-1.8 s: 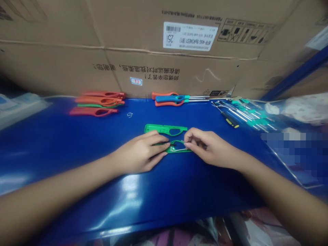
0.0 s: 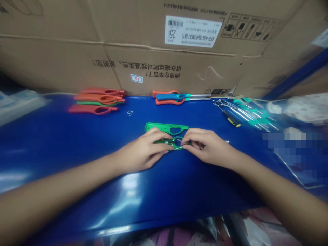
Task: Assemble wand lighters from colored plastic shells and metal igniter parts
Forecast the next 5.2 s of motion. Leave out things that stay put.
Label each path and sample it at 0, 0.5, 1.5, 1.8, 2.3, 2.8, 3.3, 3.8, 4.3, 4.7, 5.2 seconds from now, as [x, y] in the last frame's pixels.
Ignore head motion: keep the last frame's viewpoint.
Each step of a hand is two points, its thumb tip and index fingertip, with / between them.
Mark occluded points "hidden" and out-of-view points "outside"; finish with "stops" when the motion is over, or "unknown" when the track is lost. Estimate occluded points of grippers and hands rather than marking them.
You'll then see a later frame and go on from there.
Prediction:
left hand: [166, 151]/[177, 149] [166, 152]/[176, 149] [166, 153]/[177, 150] [166, 152]/[176, 150] [166, 152]/[175, 150] [166, 151]/[176, 149] [166, 150]/[175, 142] [166, 149]/[172, 143] [165, 149]/[176, 141] [165, 148]/[174, 139] [165, 148]/[173, 140]
right hand: [185, 146]/[183, 148] [186, 146]/[185, 148] [187, 146]/[186, 148] [186, 146]/[185, 148] [187, 145]/[186, 147] [186, 145]/[186, 147] [187, 144]/[185, 143] [224, 111]/[221, 110] [239, 111]/[241, 105] [249, 101]/[246, 95] [234, 97]/[236, 92]

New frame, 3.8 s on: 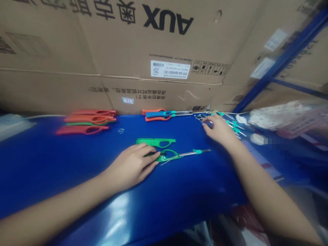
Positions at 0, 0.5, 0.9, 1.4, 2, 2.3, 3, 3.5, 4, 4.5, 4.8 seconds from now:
small teal plastic trigger: hidden hidden hidden hidden hidden hidden [182, 130] [179, 135] [171, 148] [169, 157] [169, 157]
right hand: [203, 125]/[201, 124] [216, 123]/[217, 119] [222, 115]/[219, 110] [211, 113]/[212, 109] [216, 113]/[212, 110] [214, 116]/[213, 112] [182, 131]/[181, 130] [180, 135]/[184, 139] [176, 150]/[179, 151] [175, 157]/[177, 160] [174, 158]/[176, 160]

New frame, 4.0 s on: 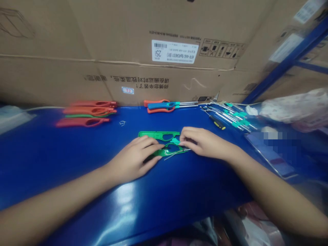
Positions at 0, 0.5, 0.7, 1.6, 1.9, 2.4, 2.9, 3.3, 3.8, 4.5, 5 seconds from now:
green lighter shell with metal wand: [170, 150] [168, 154] [167, 154] [165, 155] [165, 156] [166, 155] [167, 154] [167, 153] [168, 152] [171, 151] [171, 151]
small teal plastic trigger: [175, 141] [171, 150] [171, 150] [168, 152] [167, 152] [168, 154] [168, 154] stops
right hand: [180, 143]/[183, 145] [179, 151]/[181, 154] [178, 152]/[180, 154] [178, 153]/[179, 158] [178, 153]/[179, 157] [177, 162]/[173, 158] [179, 158]/[175, 156] [171, 153]/[174, 154] [170, 151]/[171, 147] [229, 113]/[226, 111] [222, 110]/[223, 114]

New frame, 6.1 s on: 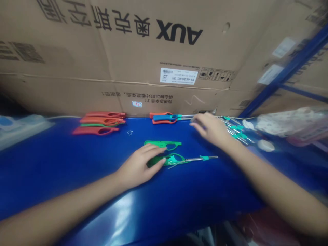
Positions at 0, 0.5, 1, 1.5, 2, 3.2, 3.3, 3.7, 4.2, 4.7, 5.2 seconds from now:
green lighter shell with metal wand: [173, 160] [171, 162] [166, 162] stops
clear lighter fuel tank: hidden [166, 156] [156, 153] [158, 159] [156, 160] stops
left hand: [164, 161]/[169, 150] [165, 157]/[165, 153] [153, 152]/[156, 149] [156, 160]/[160, 157] [156, 163]/[163, 157] [159, 166]/[162, 158] stops
right hand: [191, 124]/[192, 122] [166, 166]/[167, 149] [174, 166]/[173, 168] [174, 160]/[174, 161] [172, 162]/[174, 162] [172, 161]/[171, 163] stops

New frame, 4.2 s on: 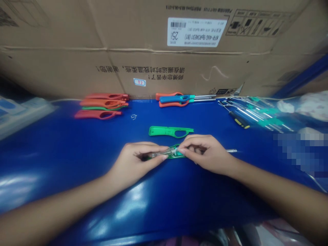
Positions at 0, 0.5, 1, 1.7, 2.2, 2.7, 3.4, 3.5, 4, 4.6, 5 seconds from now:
left hand: [165, 157]/[169, 150] [165, 158]/[169, 150] [166, 156]/[170, 149] [167, 159]/[173, 151] [166, 158]/[173, 149] [162, 160]/[168, 154] [160, 159]/[166, 156] [161, 159]/[166, 157] [162, 160]/[165, 155] [162, 158]/[165, 157] [161, 156]/[162, 156]
right hand: [180, 150]/[179, 153] [179, 152]/[178, 154] [180, 149]/[179, 152] [179, 149]/[180, 153] [180, 149]/[179, 154] [186, 147]/[180, 147] [185, 165]/[172, 156] [185, 165]/[171, 155] [183, 168]/[170, 158] [185, 177]/[171, 166] [186, 174]/[172, 166]

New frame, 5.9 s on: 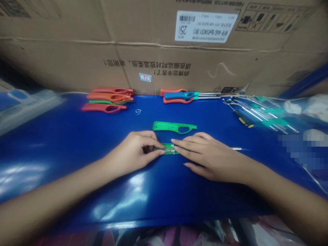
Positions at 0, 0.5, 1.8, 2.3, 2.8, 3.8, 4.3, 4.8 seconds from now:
green lighter shell with metal wand: [173, 149] [176, 149] [180, 146] [180, 147] [181, 145] [182, 145] [184, 144] [183, 147]
green shell cover half: [174, 127] [174, 127] [174, 127] [174, 127] [174, 127] [183, 122] [181, 131] [182, 140]
clear lighter fuel tank: [165, 150] [164, 149] [167, 149] [167, 149] [166, 145] [165, 145] [168, 143] hidden
left hand: [164, 151]/[168, 150] [162, 151]/[165, 147] [166, 153]/[176, 148] [166, 154]/[176, 147] [162, 154]/[181, 150] [166, 151]/[170, 131] [163, 145]/[169, 127] [166, 151]/[172, 137]
right hand: [186, 165]/[171, 150] [190, 153]/[178, 140] [189, 149]/[189, 150] [191, 150]/[190, 151] [197, 145]/[193, 146] [197, 132]/[198, 132] [198, 130]/[191, 126] [190, 146]/[186, 132]

